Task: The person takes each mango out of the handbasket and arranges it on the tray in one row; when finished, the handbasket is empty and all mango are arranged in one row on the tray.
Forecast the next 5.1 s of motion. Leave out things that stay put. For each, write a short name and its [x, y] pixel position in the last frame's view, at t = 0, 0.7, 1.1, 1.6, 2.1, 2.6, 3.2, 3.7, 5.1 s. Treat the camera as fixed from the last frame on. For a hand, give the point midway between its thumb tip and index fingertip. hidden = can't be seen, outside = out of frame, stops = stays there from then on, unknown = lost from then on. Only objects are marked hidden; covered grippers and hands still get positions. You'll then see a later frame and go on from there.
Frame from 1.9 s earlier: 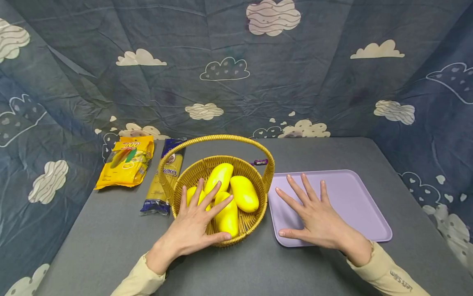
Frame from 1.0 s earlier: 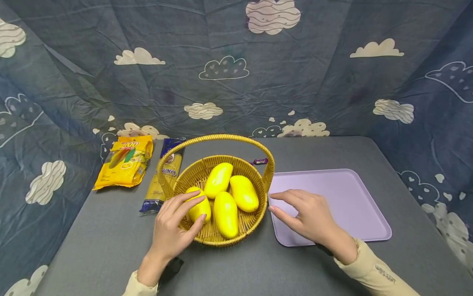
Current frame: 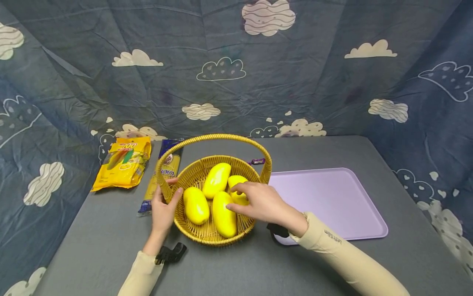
yellow mango: [224, 215] [224, 214] [228, 214] [228, 214] [229, 213] [228, 211] [226, 203] [227, 196] [287, 188]
right hand: [236, 198] [227, 201] [226, 201] [223, 206] [224, 208] [222, 205] [221, 196] [226, 186] [296, 179]

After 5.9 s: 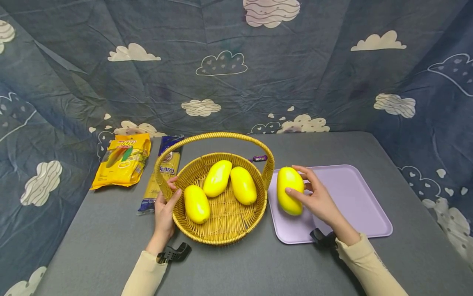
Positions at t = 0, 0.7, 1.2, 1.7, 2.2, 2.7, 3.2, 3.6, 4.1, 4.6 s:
right hand: [296, 178] [290, 184] [291, 184] [291, 184] [293, 183] [298, 181] [296, 185] [285, 191] [258, 193] [234, 189]

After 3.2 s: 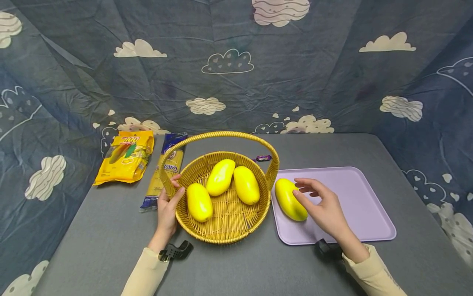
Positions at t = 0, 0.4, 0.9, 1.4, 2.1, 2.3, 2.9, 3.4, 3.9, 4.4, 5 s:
yellow mango: [247, 185] [247, 185] [247, 185] [247, 185] [245, 185] [245, 185] [242, 188] [242, 189] [241, 192] [242, 195] [242, 201]
right hand: [300, 186] [289, 192] [262, 194] [238, 189] [239, 181] [239, 180] [243, 181] [241, 186] [239, 184] [241, 187] [241, 194]

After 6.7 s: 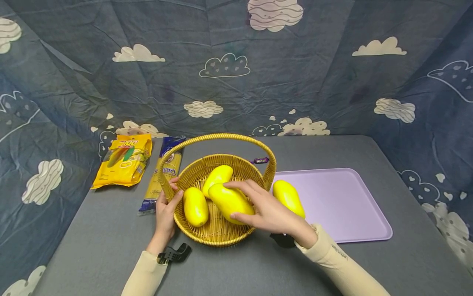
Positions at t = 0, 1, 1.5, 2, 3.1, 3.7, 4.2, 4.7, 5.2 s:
yellow mango: [231, 203] [287, 192] [319, 179] [318, 182] [314, 193] [314, 197] stops
right hand: [235, 200] [299, 190] [332, 178] [329, 175] [321, 182] [321, 185] [321, 187] [324, 189] [327, 185]

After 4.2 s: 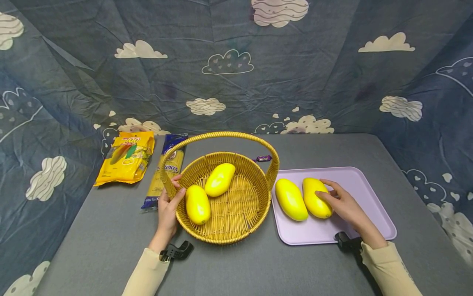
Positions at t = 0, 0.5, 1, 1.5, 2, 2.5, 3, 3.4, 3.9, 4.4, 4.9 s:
right hand: [325, 186] [328, 188] [330, 184] [318, 189] [284, 199] [248, 194] [231, 177] [227, 170] stops

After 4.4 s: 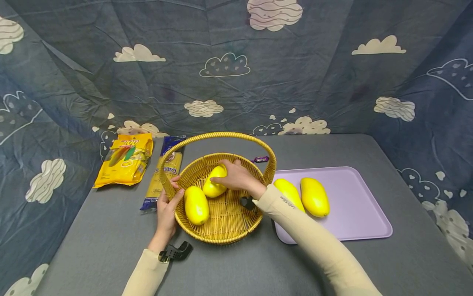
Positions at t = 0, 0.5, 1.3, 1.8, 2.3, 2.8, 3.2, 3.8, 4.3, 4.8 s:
yellow mango: [217, 181] [215, 182] [214, 182] [214, 182] [215, 180] [217, 183] [220, 181] [221, 181] [238, 187] [277, 193]
right hand: [223, 170] [222, 171] [221, 171] [221, 171] [219, 170] [220, 174] [223, 171] [223, 174] [244, 183] [288, 191]

